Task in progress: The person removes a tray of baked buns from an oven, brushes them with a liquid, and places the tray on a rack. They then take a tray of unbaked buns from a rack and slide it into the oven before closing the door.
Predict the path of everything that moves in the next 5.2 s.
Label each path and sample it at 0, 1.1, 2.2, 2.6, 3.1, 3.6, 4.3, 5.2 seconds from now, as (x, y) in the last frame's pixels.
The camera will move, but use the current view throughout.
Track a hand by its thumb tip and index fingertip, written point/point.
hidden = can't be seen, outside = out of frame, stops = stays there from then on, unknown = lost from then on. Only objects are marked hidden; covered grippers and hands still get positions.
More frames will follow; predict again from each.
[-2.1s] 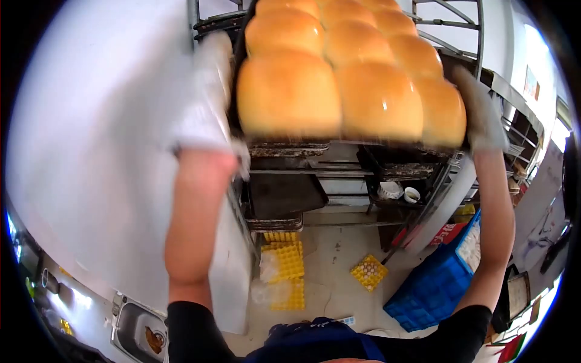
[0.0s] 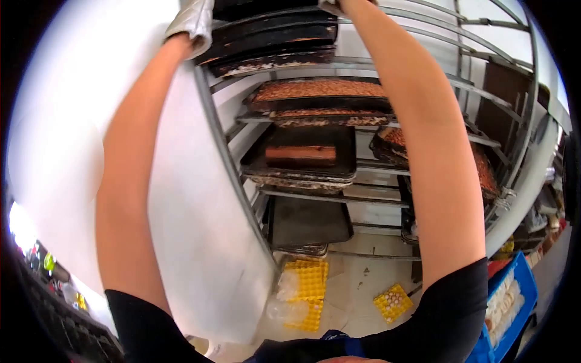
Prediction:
pair of grey oven mitts: (192, 23) outside hidden hidden hidden hidden hidden hidden
left hand: outside/(200, 2) outside unknown

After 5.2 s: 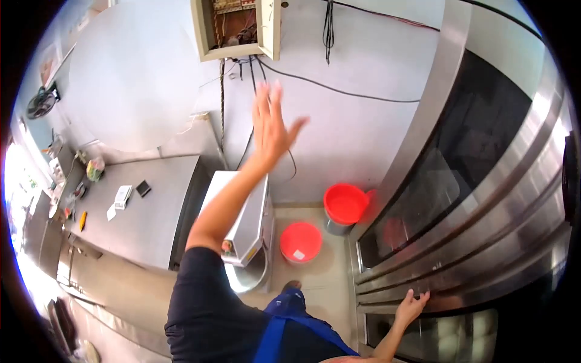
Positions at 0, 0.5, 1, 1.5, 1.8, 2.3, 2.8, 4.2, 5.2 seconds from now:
beige electrical box door: (261, 91) (238, 22) (253, 32) hidden hidden hidden hidden hidden hidden
steel proofing cabinet door with window: (454, 331) (449, 333) (458, 339) outside hidden hidden hidden hidden hidden
black tray of unbaked buns: hidden hidden hidden (449, 320) (449, 320) (449, 320) (449, 320) outside hidden
left hand: (305, 118)/(278, 85) (220, 44)/(208, 32) (228, 52)/(214, 40) (367, 266)/(377, 256) (364, 331)/(375, 331) (359, 348)/(372, 349) (374, 309)/(383, 309) (366, 314)/(352, 330) unknown
right hand: (411, 291)/(429, 289) (417, 282)/(428, 291) (410, 275)/(419, 292) (326, 340)/(335, 345) outside outside (405, 340)/(408, 339) (232, 346)/(248, 358) outside

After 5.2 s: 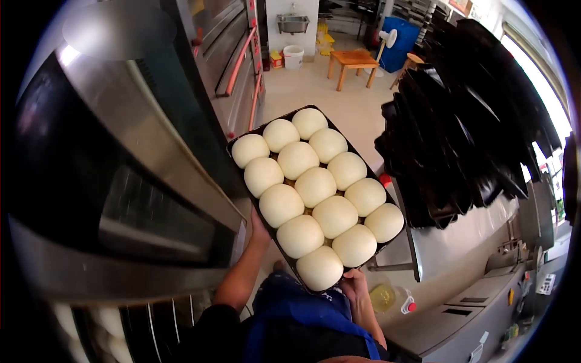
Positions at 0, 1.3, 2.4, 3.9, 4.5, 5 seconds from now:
black tray of unbaked buns: (315, 191) (309, 13) outside (204, 2) outside hidden
steel oven door with red handle: (213, 23) (213, 23) (235, 44) (234, 48) (247, 20) (219, 5)
left hand: (256, 198)/(273, 193) (273, 20)/(287, 16) (268, 20)/(273, 22) (271, 31)/(274, 32) (280, 6)/(278, 10) outside
right hand: (345, 274)/(342, 256) (334, 38)/(330, 37) (338, 14)/(327, 12) (216, 4)/(216, 6) outside (281, 53)/(271, 56)

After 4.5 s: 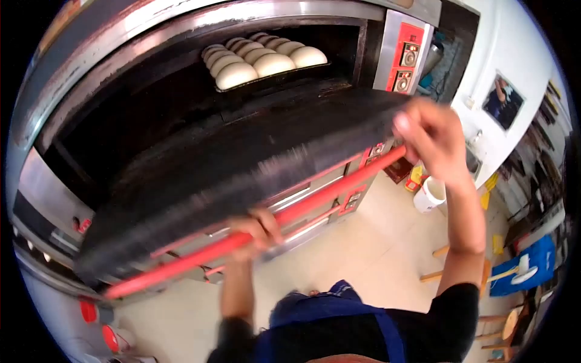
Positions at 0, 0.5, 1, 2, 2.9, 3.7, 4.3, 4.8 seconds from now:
black tray of unbaked buns: hidden hidden hidden (51, 250) (49, 265) (76, 316) (103, 354) (141, 353)
steel oven door with red handle: (254, 177) (178, 123) stops
left hand: (259, 251)/(265, 246) (214, 154)/(219, 128) (177, 320)/(174, 312) (76, 309)/(77, 306) (62, 295)/(65, 296) (72, 301)/(78, 303) (96, 325)/(104, 331) (130, 318)/(140, 323)
right hand: (395, 120)/(409, 144) (286, 269)/(273, 256) (195, 294)/(196, 295) (54, 266)/(57, 260) (53, 281)/(56, 278) unknown

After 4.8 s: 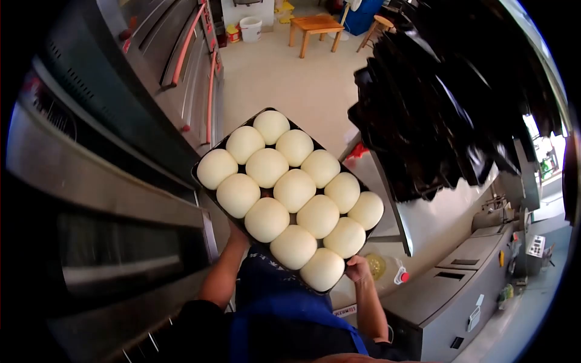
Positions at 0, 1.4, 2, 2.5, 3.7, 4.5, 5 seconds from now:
black tray of unbaked buns: (292, 195) outside outside outside outside outside (122, 6)
steel oven door with red handle: (154, 23) (154, 23) outside (180, 24) (194, 20) (186, 13) (178, 29)
left hand: (234, 201)/(244, 193) outside outside (204, 12)/(208, 12) (216, 15)/(215, 15) (213, 13)/(218, 11) (215, 16)/(222, 22)
right hand: (349, 263)/(339, 246) (299, 5)/(295, 2) outside outside outside outside (126, 13)/(122, 21)

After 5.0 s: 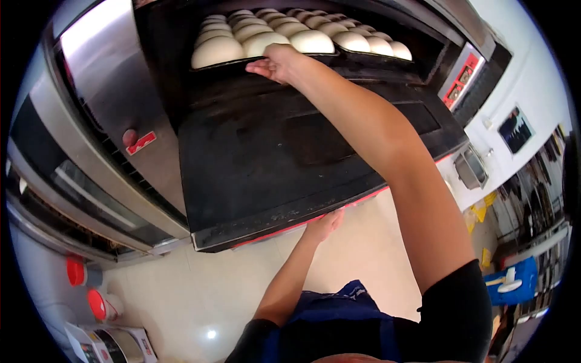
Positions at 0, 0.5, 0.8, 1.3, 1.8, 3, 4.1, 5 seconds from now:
black tray of unbaked buns: (259, 38) (282, 34) (282, 34) hidden hidden hidden hidden hidden
steel oven door with red handle: (318, 145) (333, 139) (335, 115) (300, 41) (261, 29) (261, 29) hidden hidden
left hand: (339, 203)/(333, 222) (325, 205)/(330, 206) (340, 181)/(345, 193) (358, 13)/(360, 12) (345, 221)/(360, 220) (288, 332)/(290, 330) (439, 320)/(436, 319) (433, 343)/(430, 341)
right hand: (263, 52)/(256, 59) (386, 125)/(393, 141) (443, 244)/(441, 240) (417, 245)/(422, 228) (366, 260)/(366, 260) (336, 251)/(337, 251) (354, 342)/(351, 346) outside

